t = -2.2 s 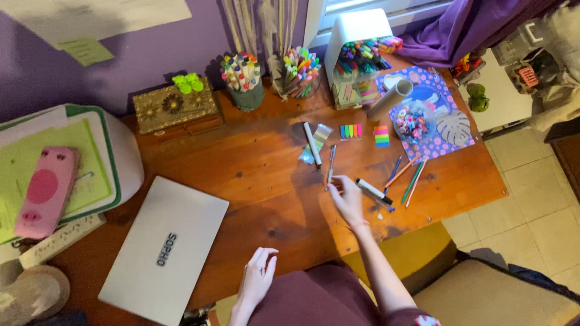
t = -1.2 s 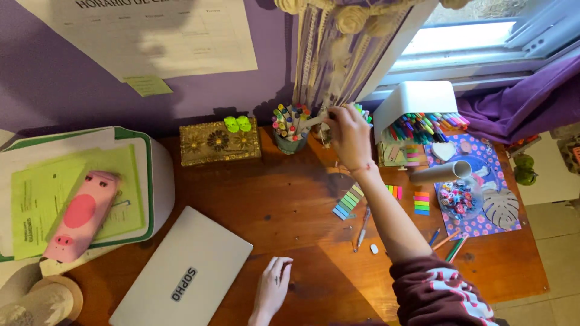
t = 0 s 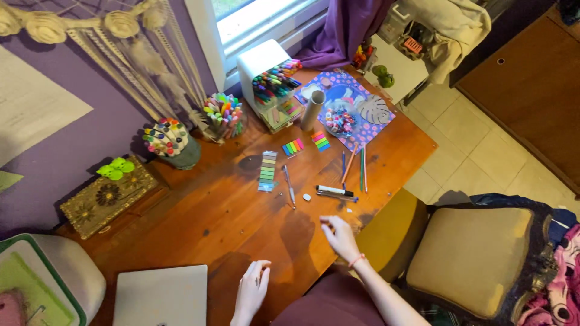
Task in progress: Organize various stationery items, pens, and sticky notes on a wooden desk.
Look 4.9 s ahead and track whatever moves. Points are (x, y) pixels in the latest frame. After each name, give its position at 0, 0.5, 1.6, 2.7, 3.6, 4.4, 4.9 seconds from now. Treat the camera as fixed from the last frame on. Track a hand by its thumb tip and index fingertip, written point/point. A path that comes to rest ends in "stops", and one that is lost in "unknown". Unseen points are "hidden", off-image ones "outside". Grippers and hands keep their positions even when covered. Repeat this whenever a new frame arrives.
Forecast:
cardboard tube: (313, 110) (320, 110) (414, 138) (422, 139) stops
blue and orange pencils: (346, 167) (346, 167) (346, 167) (354, 158) (306, 239) (295, 269) (328, 238)
left hand: (267, 270)/(270, 267) (285, 261)/(287, 255) (337, 221)/(327, 215) (334, 225)/(330, 222) (310, 269)/(312, 258) (303, 286)/(310, 285) (340, 247)/(344, 245)
right hand: (323, 227)/(320, 220) (316, 117)/(320, 112) (401, 144)/(413, 141) (342, 164)/(354, 170) (305, 251)/(308, 253) (295, 286)/(305, 285) (322, 248)/(328, 245)

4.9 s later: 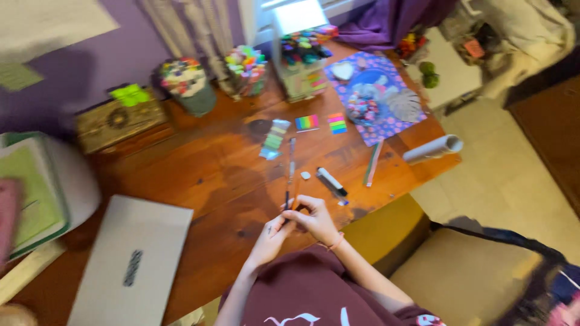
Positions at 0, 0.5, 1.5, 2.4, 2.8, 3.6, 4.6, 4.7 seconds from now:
blue and orange pencils: (290, 206) (309, 185) (292, 185) (266, 230) outside outside outside outside
green and pink pencils: (372, 164) (374, 161) (300, 182) (280, 213) (257, 295) outside outside outside
left hand: (299, 219)/(306, 219) (316, 205)/(316, 192) (305, 196)/(313, 193) (274, 232)/(283, 229) outside/(257, 325) outside outside outside
right hand: (282, 213)/(289, 213) (377, 164)/(382, 164) (299, 188)/(303, 187) (278, 216)/(282, 215) (249, 307)/(241, 309) outside outside outside

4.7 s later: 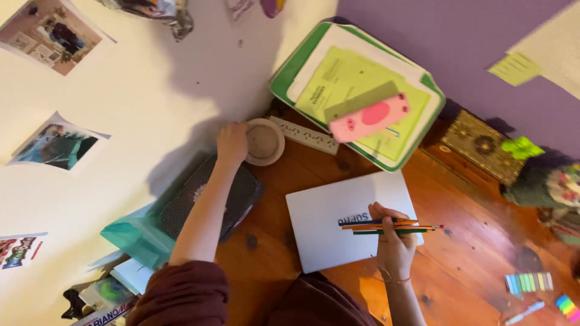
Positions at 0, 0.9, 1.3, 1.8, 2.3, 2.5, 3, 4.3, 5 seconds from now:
blue and orange pencils: (379, 223) outside outside outside outside outside (576, 323) (270, 126) (263, 123)
green and pink pencils: (396, 230) outside outside outside outside outside outside (277, 129) (267, 127)
translucent plastic cup: (261, 141) (432, 287) (478, 290) (507, 297) (517, 298) (510, 295) (500, 291) (276, 136) (269, 130)
left hand: (238, 130)/(245, 130) (451, 288)/(464, 288) (506, 288)/(513, 289) (539, 300)/(543, 295) (543, 315)/(553, 294) (528, 307)/(539, 286) (509, 299)/(523, 276) (262, 129)/(267, 118) (252, 128)/(254, 124)
right hand: (387, 218)/(384, 211) outside outside outside outside (572, 322)/(575, 313) (525, 316)/(543, 306) (295, 141)/(295, 119) (286, 143)/(290, 130)

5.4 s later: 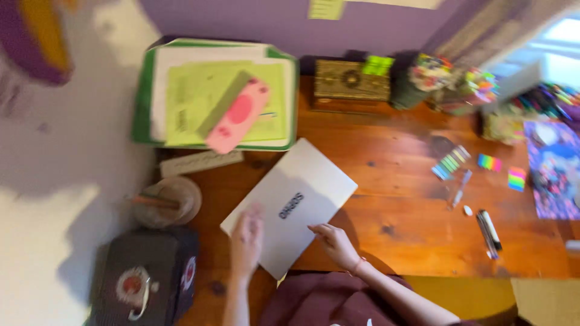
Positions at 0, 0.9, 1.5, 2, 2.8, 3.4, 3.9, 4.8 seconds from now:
neon sticky tabs with pointed ends: (489, 163) (489, 163) (479, 167) (466, 175) (465, 182) (463, 187) (452, 194) (432, 212)
neon rectangular sticky tabs: (517, 178) (517, 178) (517, 178) (518, 181) (477, 190) (476, 190) (474, 183) (438, 207)
left hand: (257, 220)/(261, 208) (426, 203)/(429, 196) (448, 180)/(449, 171) (475, 173)/(468, 165) (468, 186)/(469, 180) (464, 189)/(465, 185) (455, 196)/(454, 192) (432, 225)/(433, 206)
right hand: (317, 235)/(308, 228) (469, 227)/(467, 218) (479, 174)/(494, 150) (516, 182)/(516, 178) (487, 190)/(499, 194) (477, 193)/(493, 191) (480, 186)/(490, 192) (452, 219)/(451, 214)

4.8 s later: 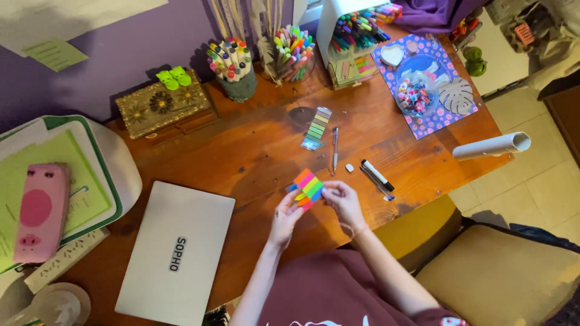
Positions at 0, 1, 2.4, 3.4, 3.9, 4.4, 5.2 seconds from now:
neon sticky tabs with pointed ends: (302, 196) (341, 171) (381, 154) stops
neon rectangular sticky tabs: (309, 185) (339, 171) (381, 153) stops
long pastel sticky tab pack: (316, 128) (316, 128) (317, 161) (332, 180) (330, 174) (332, 177) (333, 190)
left hand: (306, 209)/(302, 188) (328, 177)/(319, 157) (304, 173)/(308, 156) (330, 199)/(331, 181) (331, 193)/(331, 179) (328, 189)/(331, 183) (330, 188)/(326, 191)
right hand: (322, 191)/(323, 184) (342, 180)/(343, 180) (348, 181)/(346, 161) (339, 200)/(341, 179) (340, 193)/(342, 179) (341, 190)/(342, 182) (337, 187)/(334, 181)

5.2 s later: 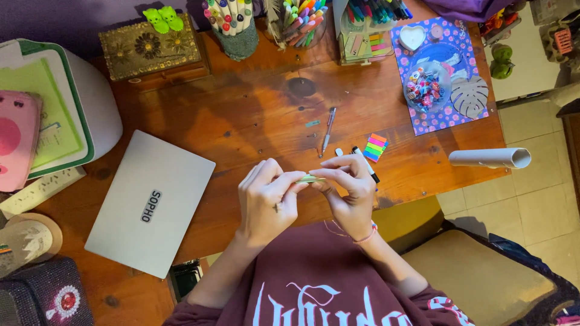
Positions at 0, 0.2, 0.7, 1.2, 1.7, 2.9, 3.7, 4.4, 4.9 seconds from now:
left hand: (305, 176)/(302, 179) (306, 179)/(302, 180) (305, 184)/(304, 185) (306, 184)/(302, 187) (303, 183)/(300, 187) (300, 178)/(302, 182) (282, 172)/(290, 164) (289, 187)/(293, 176) (291, 192)/(293, 177)
right hand: (315, 176)/(313, 169) (308, 180)/(309, 176) (306, 184)/(306, 181) (304, 188)/(309, 186) (306, 190)/(306, 181) (314, 178)/(314, 178) (324, 165)/(326, 166) (323, 185)/(325, 181) (327, 185)/(327, 184)

